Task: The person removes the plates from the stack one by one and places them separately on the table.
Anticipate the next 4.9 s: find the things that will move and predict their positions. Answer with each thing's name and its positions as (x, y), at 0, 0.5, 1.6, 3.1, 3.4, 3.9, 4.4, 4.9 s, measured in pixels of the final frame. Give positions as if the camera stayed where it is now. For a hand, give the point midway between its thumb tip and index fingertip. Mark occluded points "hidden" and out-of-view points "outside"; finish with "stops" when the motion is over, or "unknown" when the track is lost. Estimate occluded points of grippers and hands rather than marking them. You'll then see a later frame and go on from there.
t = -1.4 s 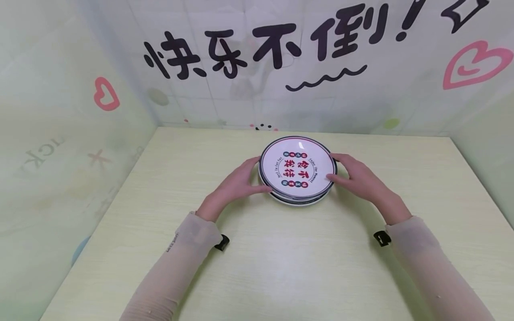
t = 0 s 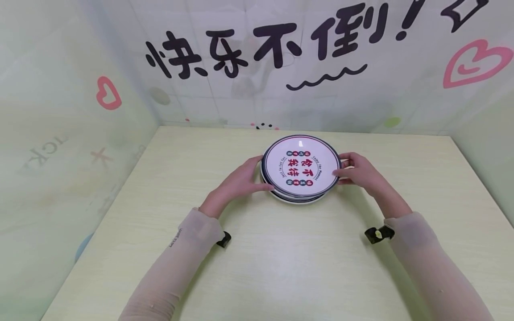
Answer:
white plate with large red Chinese characters: (302, 165) (305, 165) (310, 161) (327, 149) (331, 148) (336, 147) (342, 146) (348, 145)
right hand: (327, 165) (330, 162) (336, 157) (353, 148) (357, 147) (362, 146) (368, 146) (374, 146)

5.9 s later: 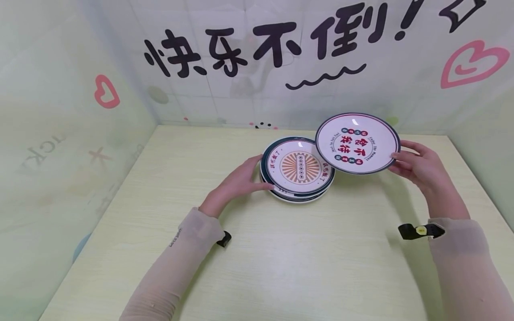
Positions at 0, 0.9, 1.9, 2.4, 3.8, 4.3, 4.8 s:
white plate with large red Chinese characters: (357, 144) (367, 144) (373, 145) (374, 147) (371, 153) stops
right hand: (384, 146) (392, 147) (397, 151) (397, 154) (394, 160) stops

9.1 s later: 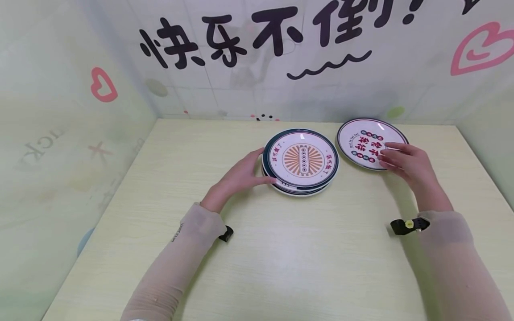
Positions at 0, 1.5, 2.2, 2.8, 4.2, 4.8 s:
right hand: (375, 147) (342, 152) (326, 153) stops

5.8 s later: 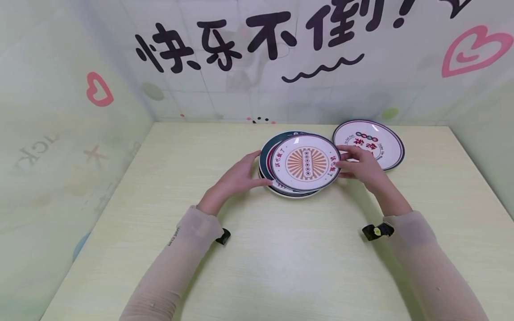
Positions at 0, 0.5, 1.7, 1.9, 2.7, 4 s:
white plate with orange sunburst: (307, 163) (309, 162) (320, 158) (321, 158) (331, 153) (354, 146)
right hand: (328, 155) (330, 153) (342, 150) (344, 150) (355, 145) (380, 142)

